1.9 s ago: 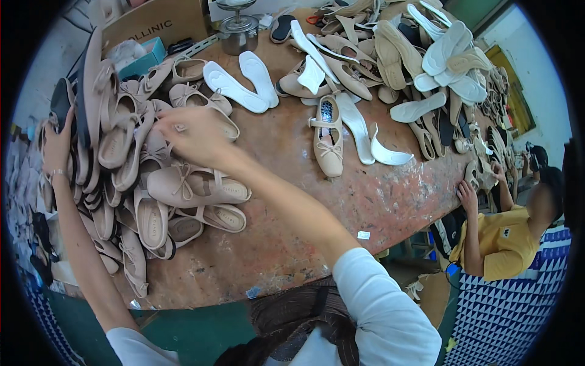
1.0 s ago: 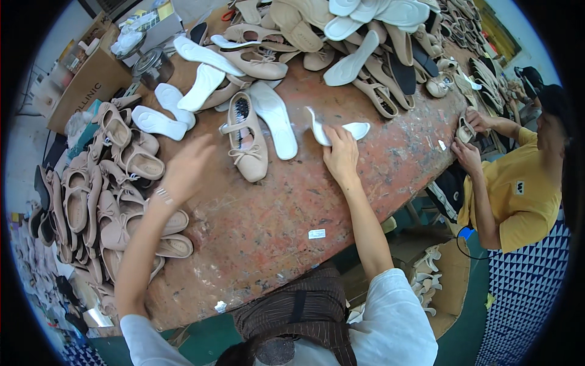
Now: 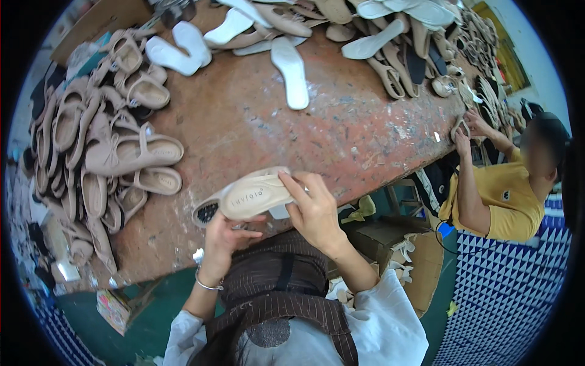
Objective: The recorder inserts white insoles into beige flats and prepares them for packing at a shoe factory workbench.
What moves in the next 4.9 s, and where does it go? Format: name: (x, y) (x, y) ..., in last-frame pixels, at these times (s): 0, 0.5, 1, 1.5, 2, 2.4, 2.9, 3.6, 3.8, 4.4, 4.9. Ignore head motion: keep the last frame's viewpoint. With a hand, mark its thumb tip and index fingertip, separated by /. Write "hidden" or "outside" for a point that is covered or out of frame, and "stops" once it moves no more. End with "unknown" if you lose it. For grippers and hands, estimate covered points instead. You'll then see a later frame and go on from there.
beige flat shoe with bow: (212, 209) (237, 200) (241, 201) (241, 198) (240, 194) (239, 194) (246, 194) (236, 186) (244, 186) (243, 172) (248, 172)
white insole with beige top: (261, 192) (246, 244) (297, 188) (254, 204) (243, 202) (243, 202) (248, 201) (233, 185) (234, 187) (235, 182) (242, 181)
left hand: (234, 221)/(247, 199) (216, 232)/(228, 244) (209, 219)/(192, 211) (225, 226)/(200, 201) (219, 213)/(205, 205) (217, 211)/(207, 208) (210, 206)/(207, 208) (209, 212)/(207, 216) (242, 230)/(235, 232) (272, 230)/(259, 210) (273, 228)/(260, 209)
right hand: (294, 200)/(284, 177) (252, 264)/(231, 235) (296, 204)/(282, 195) (244, 215)/(234, 210) (233, 213)/(223, 211) (235, 212)/(224, 210) (236, 216)/(224, 207) (255, 191)/(244, 182) (239, 162)/(250, 125) (248, 187)/(237, 170) (250, 197)/(244, 180)

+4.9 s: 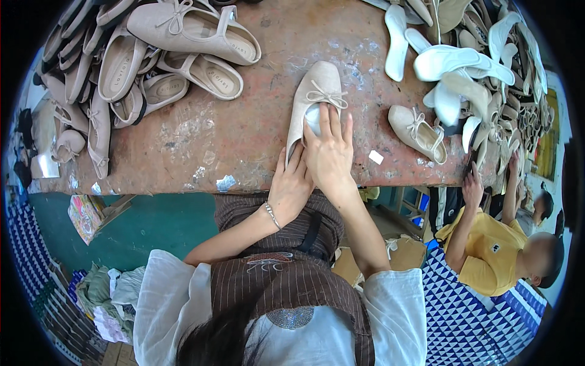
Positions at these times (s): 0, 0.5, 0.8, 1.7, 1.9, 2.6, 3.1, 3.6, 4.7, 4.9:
beige flat shoe with bow: (314, 112) (314, 111) (313, 108) (314, 106) (310, 102) (312, 114) (313, 86) hidden hidden hidden
white insole with beige top: (314, 119) (319, 116) (318, 106) hidden hidden (314, 115) hidden hidden hidden hidden
beige flat shoe with bow: (418, 134) (418, 134) (418, 134) (418, 134) (418, 134) (399, 129) (329, 119) hidden hidden hidden
beige flat shoe with bow: hidden hidden hidden hidden hidden hidden hidden hidden (310, 164) (302, 133)
white insole with beige top: hidden (459, 101) (459, 101) (459, 101) (459, 101) (459, 101) (459, 105) (476, 86) (387, 161) (399, 170)
left hand: (316, 179)/(311, 155) (313, 179)/(313, 151) (311, 180)/(313, 154) (315, 178)/(312, 157) (312, 179)/(310, 155) (357, 158)/(346, 125) (291, 124)/(309, 99) unknown
right hand: (309, 138)/(308, 118) (316, 149)/(312, 122) (308, 129)/(311, 99) (310, 113)/(316, 95) (306, 118)/(309, 107) (391, 154)/(391, 150) (450, 115)/(457, 90) (472, 96)/(488, 91) (412, 139)/(380, 121) (403, 162)/(390, 142)

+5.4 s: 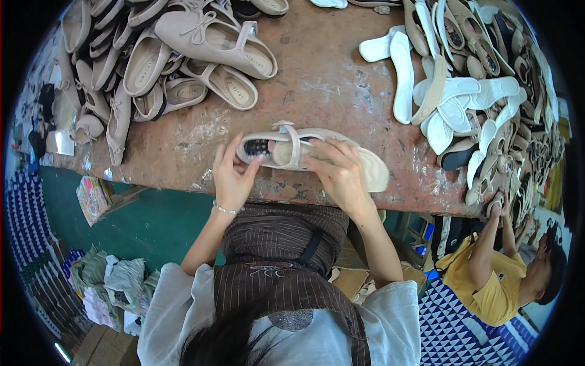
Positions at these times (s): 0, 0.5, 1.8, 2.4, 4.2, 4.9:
beige flat shoe with bow: (294, 149) (284, 135) (321, 132) (320, 122) hidden hidden
white insole with beige top: (340, 160) (300, 153) (320, 163) (326, 127) hidden hidden
beige flat shoe with bow: hidden hidden hidden hidden outside (284, 167)
white insole with beige top: hidden hidden hidden hidden (461, 120) (403, 173)
left hand: (258, 160)/(243, 138) (262, 147)/(250, 132) (313, 206)/(317, 179) (312, 202)/(314, 177) (366, 1)/outside (231, 162)/(216, 142)
right hand: (317, 168)/(310, 158) (285, 159)/(282, 153) (314, 169)/(316, 145) (317, 141)/(323, 121) (454, 138)/(469, 120) (426, 174)/(406, 141)

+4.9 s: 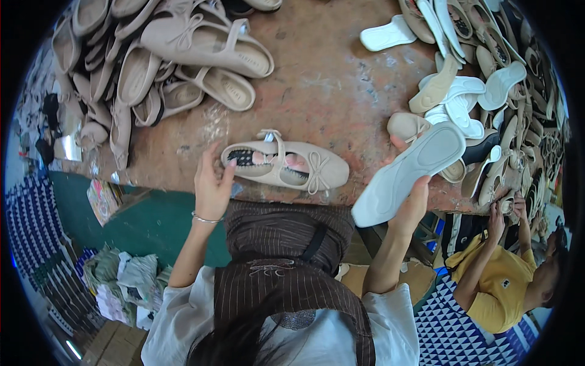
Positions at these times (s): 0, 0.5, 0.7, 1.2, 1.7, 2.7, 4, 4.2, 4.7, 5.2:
beige flat shoe with bow: (286, 166) (284, 162) (284, 156) (286, 158) (293, 152) (321, 132) (317, 126) (328, 112) (321, 99) hidden
white insole with beige top: (409, 174) (313, 179) (291, 165) (290, 166) (297, 156) (326, 131) (318, 129) (331, 117) (321, 105) hidden
beige flat shoe with bow: (422, 143) (422, 143) (422, 143) (422, 143) (422, 143) (422, 143) (422, 143) (425, 144) (362, 127) hidden
white insole with beige top: (435, 86) (435, 86) (435, 86) (435, 86) (435, 86) (435, 86) (435, 86) (435, 86) (437, 83) (430, 105)
left hand: (233, 162)/(217, 143) (247, 159)/(229, 139) (254, 161)/(234, 139) (248, 148)/(242, 140) (240, 149)/(237, 152) (306, 206)/(308, 184) (340, 193)/(336, 148) (372, 174)/(361, 138) (334, 147)/(338, 126) unknown
right hand: (432, 175)/(412, 138) (301, 183)/(292, 170) (281, 172)/(276, 163) (275, 170)/(266, 155) (291, 172)/(290, 161) (310, 149)/(316, 126) (347, 154)/(343, 140) (431, 176)/(436, 166) (437, 89)/(436, 92) (443, 85)/(445, 80)

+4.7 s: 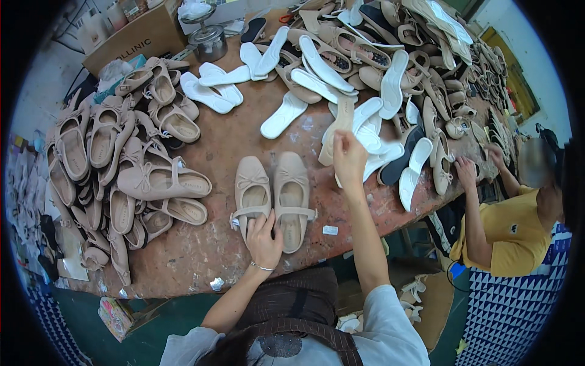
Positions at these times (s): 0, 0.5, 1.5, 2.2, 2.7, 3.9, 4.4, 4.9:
beige flat shoe with bow: (252, 195) (43, 116) hidden hidden hidden hidden hidden hidden
beige flat shoe with bow: (292, 201) (65, 128) hidden hidden hidden hidden hidden hidden
beige flat shoe with bow: hidden hidden (246, 227) (245, 249) (251, 251) (265, 220) (264, 218) (260, 217)
white insole with beige top: (337, 130) (336, 153) (331, 209) (254, 251) (261, 254) (264, 223) stops
left hand: (277, 225)/(273, 209) (36, 154)/(36, 142) (237, 251)/(234, 241) (220, 259)/(207, 249) (214, 252)/(212, 249) (288, 280)/(280, 263) (285, 280)/(282, 263) (287, 269)/(272, 246)
right hand: (334, 137)/(338, 138) (348, 125)/(350, 119) (333, 214)/(326, 196) (242, 260)/(236, 255) (252, 277)/(228, 262) (264, 232)/(259, 216) (264, 235)/(259, 220) (260, 230)/(254, 220)

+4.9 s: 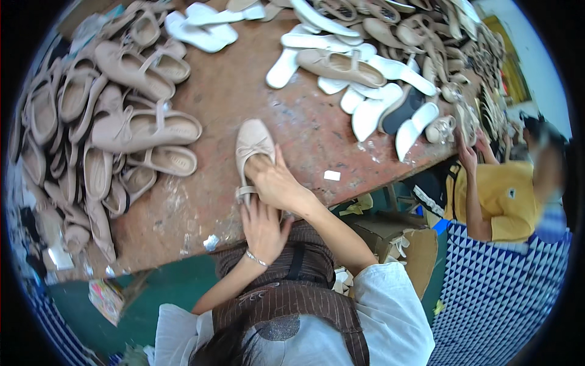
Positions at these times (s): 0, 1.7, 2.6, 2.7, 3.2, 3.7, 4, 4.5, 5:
beige flat shoe with bow: (400, 110) (400, 110) (402, 115) (367, 115) (269, 154) (254, 184) (239, 194) stops
white insole with beige top: (415, 128) (400, 131) (424, 136) (400, 145) (343, 185) (345, 182) (277, 191) (243, 194) (238, 196)
right hand: (256, 177)/(249, 167) (402, 128)/(405, 134) (411, 131)/(401, 120) (382, 144)/(368, 131) (348, 187)/(337, 159) (354, 171)/(340, 154) (287, 201)/(276, 189) (239, 202)/(234, 198) (230, 199)/(231, 198)

